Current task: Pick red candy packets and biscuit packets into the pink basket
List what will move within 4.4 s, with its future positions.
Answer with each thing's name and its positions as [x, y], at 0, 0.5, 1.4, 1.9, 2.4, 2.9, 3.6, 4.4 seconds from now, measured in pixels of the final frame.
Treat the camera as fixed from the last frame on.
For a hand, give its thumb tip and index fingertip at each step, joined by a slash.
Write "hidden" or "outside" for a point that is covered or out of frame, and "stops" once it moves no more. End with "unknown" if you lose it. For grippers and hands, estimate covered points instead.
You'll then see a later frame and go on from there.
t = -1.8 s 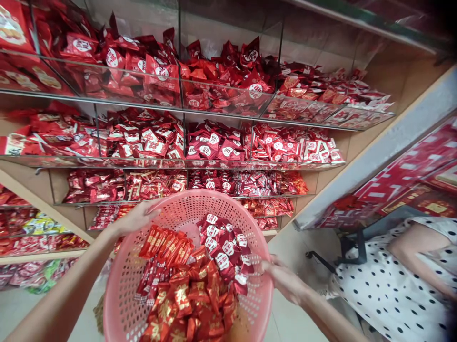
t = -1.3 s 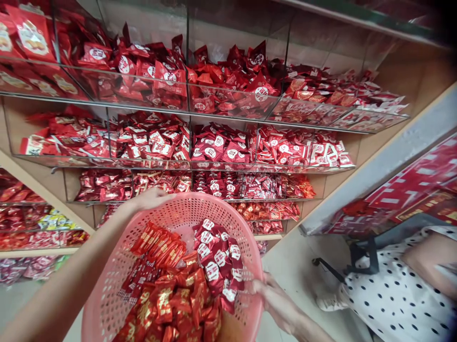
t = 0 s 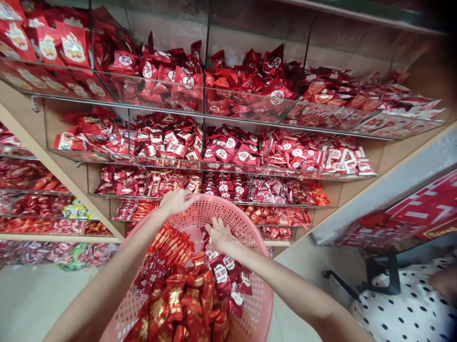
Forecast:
pink plastic basket: [187, 280] [186, 281] [190, 275] [187, 276] [185, 275] [186, 268] [191, 268] [241, 249]
dark red packet with white label: [208, 237] [207, 232] [210, 231] [203, 231] [206, 212] [220, 245] stops
left hand: [200, 197]/[190, 200] [198, 196]/[190, 199] [204, 194]/[195, 197] [200, 194]/[192, 195] [200, 193]/[192, 193] [200, 192]/[193, 192] [207, 192]/[198, 195] [242, 186]/[230, 187]
right hand: [207, 249]/[206, 230] [207, 237]/[204, 220] [203, 238]/[211, 219] [200, 245]/[201, 223] [201, 219]/[202, 207] [232, 244]/[234, 233] [206, 250]/[210, 245] [304, 192]/[300, 190]

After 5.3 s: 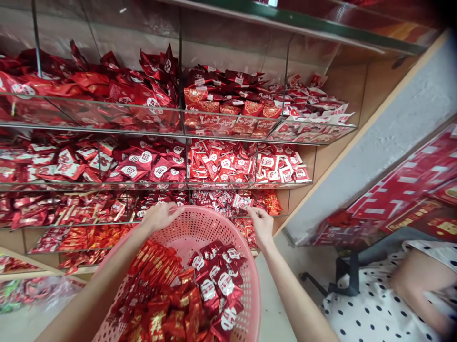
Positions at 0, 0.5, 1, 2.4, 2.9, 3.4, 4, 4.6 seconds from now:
pink plastic basket: [175, 288] [179, 290] [179, 284] [168, 295] [171, 296] [173, 292] stops
small red and white candy packet: [242, 202] [203, 226] [186, 235] [168, 254] stops
small red and white candy packet: hidden hidden hidden [236, 202] [233, 207] [198, 230] [188, 243] [192, 243]
left hand: [184, 210]/[176, 211] [191, 207]/[181, 209] [192, 203]/[182, 204] [180, 211]/[171, 213] [183, 209]/[173, 213] stops
right hand: [250, 206]/[248, 209] [212, 224]/[213, 228] [195, 233]/[194, 236] [240, 196]/[238, 200] [237, 205]/[237, 208] [202, 229]/[199, 231] [193, 238]/[186, 239] [226, 205]/[232, 205]

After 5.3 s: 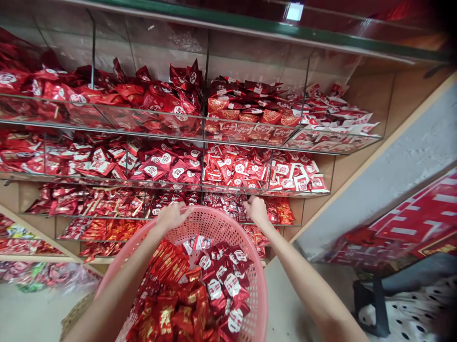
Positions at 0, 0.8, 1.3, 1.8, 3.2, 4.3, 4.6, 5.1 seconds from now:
small red and white candy packet: [243, 201] [219, 225] [198, 242] [202, 242] [202, 242] [202, 242] hidden hidden
small red and white candy packet: hidden hidden hidden hidden [253, 212] [207, 228] [199, 241] [199, 241]
right hand: [247, 202]/[247, 205] [236, 242]/[229, 235] [206, 239]/[206, 243] [208, 226]/[202, 226] [258, 208]/[254, 209] [210, 226]/[206, 230] [199, 233]/[196, 237] [227, 206]/[221, 203]

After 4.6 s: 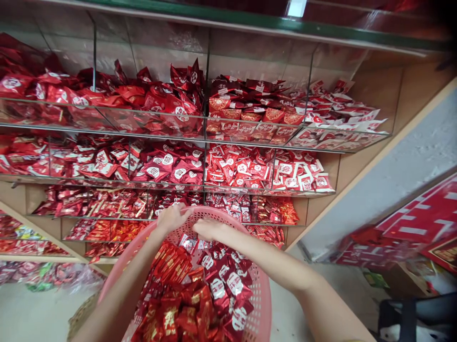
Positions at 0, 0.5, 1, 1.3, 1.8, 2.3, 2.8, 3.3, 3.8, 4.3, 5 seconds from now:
pink plastic basket: [186, 287] [182, 287] [181, 288] [180, 289] [180, 290] [179, 294] [176, 292] [177, 286] [175, 288] [177, 293] [179, 293]
small red and white candy packet: hidden hidden [243, 210] [243, 212] [205, 229] [190, 239] [191, 238] [191, 238] [191, 238] [191, 238] hidden
small red and white candy packet: hidden hidden hidden hidden hidden hidden hidden [224, 209] [223, 210] [237, 210] [193, 236]
left hand: [193, 209]/[184, 212] [190, 210]/[182, 210] [188, 210]/[180, 209] [186, 211]/[178, 211] [188, 211]/[181, 210] [186, 213]/[179, 212] [181, 214]/[174, 214] [183, 212]/[175, 213] [183, 212]/[174, 215] [183, 213]/[175, 214] [186, 213]/[179, 212]
right hand: [201, 234]/[199, 237] [230, 206]/[224, 203] [242, 214]/[247, 208] [243, 215]/[248, 206] [212, 238]/[204, 221] [192, 241]/[187, 231] [228, 214]/[228, 212] [226, 211]/[226, 213] [225, 210]/[228, 214] [237, 208]/[239, 212] [199, 240]/[194, 238]

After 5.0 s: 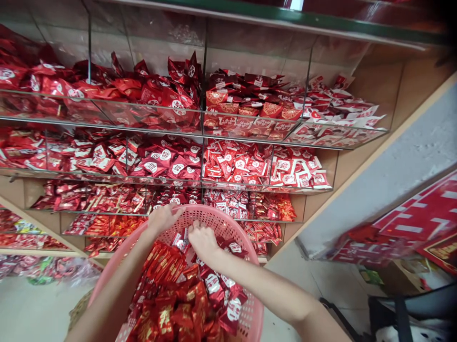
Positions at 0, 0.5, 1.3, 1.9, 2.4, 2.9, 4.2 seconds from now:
small red and white candy packet: hidden hidden hidden hidden hidden [238, 211] [201, 228]
right hand: [196, 235]/[192, 234] [222, 209]/[221, 213] [199, 239]/[201, 240] [207, 229]/[205, 230] [223, 206]/[215, 201] [236, 213]/[237, 213] [205, 221]/[206, 223]

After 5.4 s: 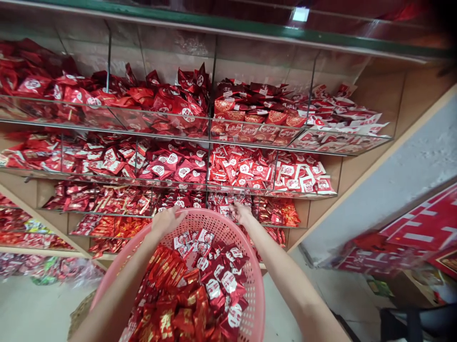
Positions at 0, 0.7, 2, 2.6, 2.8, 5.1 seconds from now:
small red and white candy packet: hidden [244, 208] [198, 235] stops
right hand: [232, 199]/[234, 203] [244, 206]/[245, 209] [219, 218]/[217, 218] [227, 218]/[230, 219] [225, 218]/[230, 217] outside

